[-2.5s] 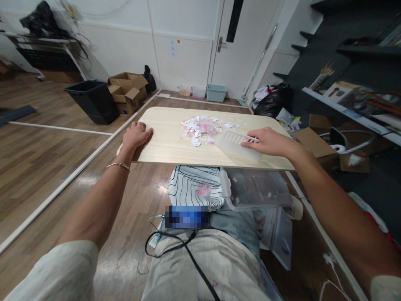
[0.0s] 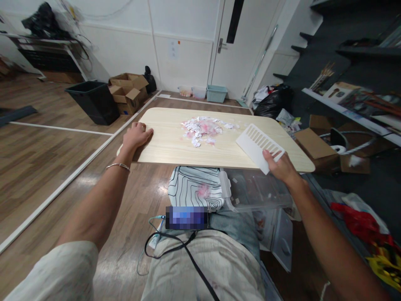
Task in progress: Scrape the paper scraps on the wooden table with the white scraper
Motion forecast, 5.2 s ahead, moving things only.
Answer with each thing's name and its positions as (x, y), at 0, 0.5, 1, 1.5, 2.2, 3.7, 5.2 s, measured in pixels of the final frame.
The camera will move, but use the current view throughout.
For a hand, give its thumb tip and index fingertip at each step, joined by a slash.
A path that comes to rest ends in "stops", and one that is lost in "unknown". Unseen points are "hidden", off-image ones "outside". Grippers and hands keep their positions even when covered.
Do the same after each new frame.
white slotted plastic scraper: (259, 148) (262, 143) (257, 141) (255, 128) (246, 143) (239, 153) (239, 148)
right hand: (260, 150)/(255, 152) (266, 145)/(257, 140) (262, 141)/(254, 137) (253, 136)/(251, 135) (248, 148)/(249, 146) (241, 153)/(240, 156) (242, 148)/(247, 145)

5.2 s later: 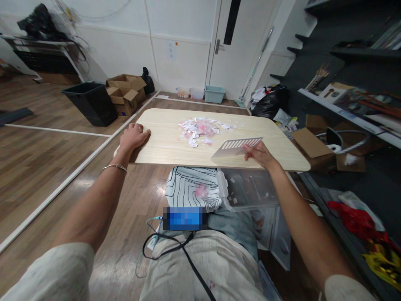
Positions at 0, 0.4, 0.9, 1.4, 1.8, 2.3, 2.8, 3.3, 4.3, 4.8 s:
white slotted plastic scraper: (236, 148) (236, 148) (233, 144) (235, 145) (233, 144) (233, 142) (234, 144) (234, 141) stops
right hand: (239, 148)/(244, 145) (240, 144)/(244, 145) (239, 143)/(245, 143) (245, 139)/(246, 142) (243, 139)/(245, 142) (243, 140)/(246, 141) (243, 141)/(247, 143) (248, 138)/(246, 139) (248, 142)/(246, 145) (248, 142)/(245, 145)

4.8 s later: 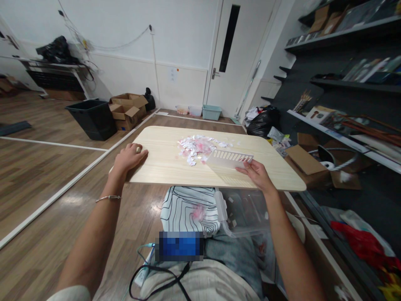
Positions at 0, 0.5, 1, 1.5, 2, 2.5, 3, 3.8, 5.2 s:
white slotted plastic scraper: (228, 160) (229, 162) (232, 164) (242, 159) (235, 164) (246, 168) (243, 176) (248, 166) (242, 167)
small pink paper scrap: (205, 160) (202, 176) stops
right hand: (244, 162)/(241, 164) (244, 163)/(242, 165) (245, 163)/(243, 163) (253, 157)/(254, 160) (251, 159)/(248, 163) (263, 158)/(255, 163) (256, 162)/(253, 169) (264, 158)/(255, 162) (252, 161)/(252, 165)

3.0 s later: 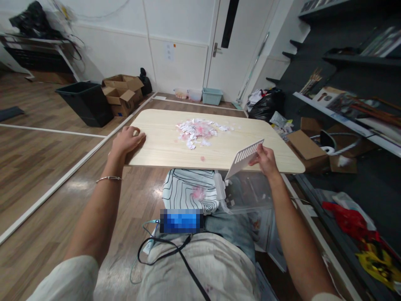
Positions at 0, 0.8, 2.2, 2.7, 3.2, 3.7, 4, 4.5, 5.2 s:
white slotted plastic scraper: (244, 159) (248, 149) (243, 149) (234, 152) (224, 148) (229, 149) (227, 153) (234, 154) (231, 154)
right hand: (257, 144)/(253, 152) (266, 140)/(256, 145) (253, 143)/(253, 148) (237, 149)/(242, 157) (228, 143)/(233, 153) (232, 147)/(237, 157) (229, 149)/(235, 158) (238, 149)/(242, 158) (234, 150)/(239, 159)

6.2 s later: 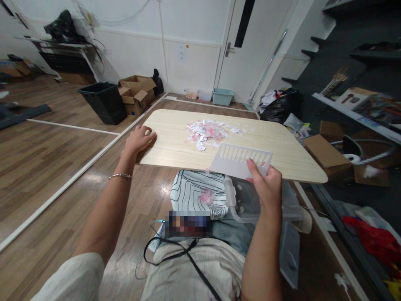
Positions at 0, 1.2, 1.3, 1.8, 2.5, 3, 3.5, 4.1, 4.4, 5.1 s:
white slotted plastic scraper: (241, 161) (244, 159) (246, 158) (246, 156) (245, 154) (241, 154) (237, 155) (247, 150) (246, 153) (237, 153)
right hand: (245, 157)/(248, 162) (248, 155)/(254, 163) (249, 155)/(256, 164) (250, 157)/(259, 161) (252, 157)/(259, 162) (250, 160)/(263, 161) (245, 158)/(252, 161) (257, 157)/(262, 159) (255, 156)/(257, 162) (247, 155)/(247, 161)

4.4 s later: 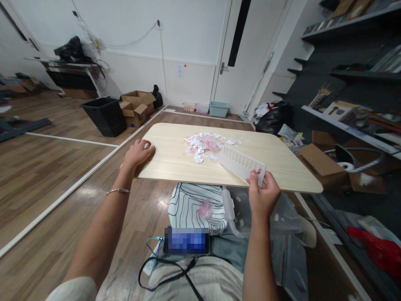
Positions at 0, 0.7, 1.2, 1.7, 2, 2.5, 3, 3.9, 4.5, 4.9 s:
white slotted plastic scraper: (241, 165) (233, 166) (237, 160) (227, 167) (230, 168) (228, 169) (225, 169) (226, 163) (237, 153) (226, 162)
right hand: (250, 169)/(252, 174) (242, 168)/(243, 173) (246, 166)/(247, 172) (237, 166)/(241, 174) (241, 167)/(245, 173) (240, 168)/(243, 173) (236, 168)/(239, 173) (238, 165)/(240, 171) (247, 153)/(251, 156) (238, 160)/(240, 162)

